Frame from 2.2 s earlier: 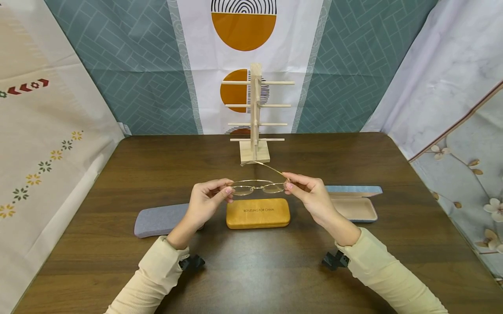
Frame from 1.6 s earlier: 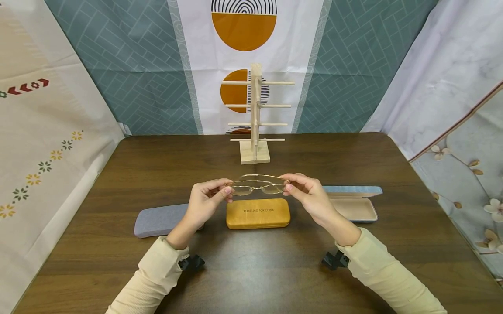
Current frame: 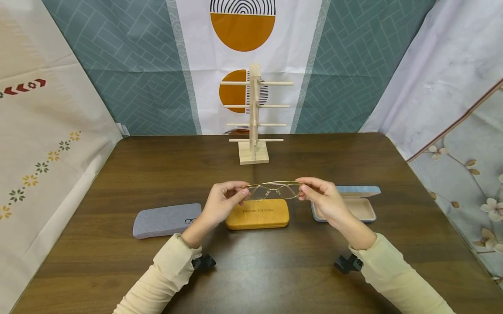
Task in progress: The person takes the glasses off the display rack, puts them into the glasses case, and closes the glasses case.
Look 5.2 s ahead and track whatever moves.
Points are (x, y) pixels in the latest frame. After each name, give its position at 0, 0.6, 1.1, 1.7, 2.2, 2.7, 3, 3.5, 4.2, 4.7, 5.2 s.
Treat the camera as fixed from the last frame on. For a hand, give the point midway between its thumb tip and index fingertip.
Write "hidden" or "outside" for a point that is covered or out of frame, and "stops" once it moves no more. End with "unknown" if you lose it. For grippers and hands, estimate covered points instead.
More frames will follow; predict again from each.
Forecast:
gold wire-frame glasses: (273, 189) (283, 191) (288, 194) (299, 197) (309, 199) (317, 202) (322, 202) (328, 202) (338, 201) (344, 201) (344, 202)
left hand: (247, 189) (258, 192) (261, 195) (271, 201) (280, 204) (289, 210) (293, 208) (299, 204) (308, 203) (315, 204) (316, 203)
right hand: (297, 184) (306, 186) (311, 189) (321, 191) (329, 193) (336, 194) (342, 196) (348, 197) (356, 197) (364, 198) (366, 199)

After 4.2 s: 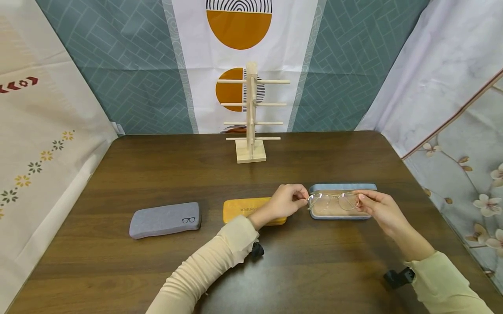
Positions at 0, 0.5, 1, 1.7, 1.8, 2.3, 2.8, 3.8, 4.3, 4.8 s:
left hand: (305, 201) (312, 202) (313, 201) (315, 204) (315, 204) (315, 204) (316, 207) (319, 184) (317, 187) (318, 190)
right hand: (353, 195) (360, 195) (362, 196) (358, 200) (360, 200) (361, 200) (368, 199) (375, 183) (369, 186) (370, 190)

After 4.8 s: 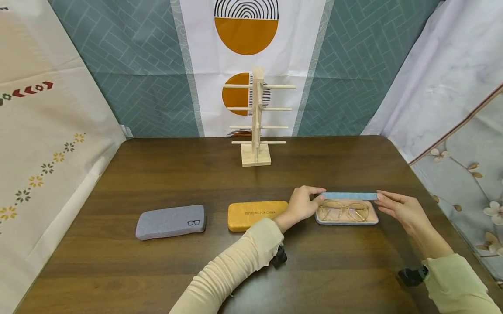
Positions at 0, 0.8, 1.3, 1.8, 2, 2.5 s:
left hand: (323, 194) (324, 200) (323, 209) (323, 207) (323, 205) (317, 204)
right hand: (376, 195) (378, 201) (373, 211) (374, 203) (373, 202) (358, 198)

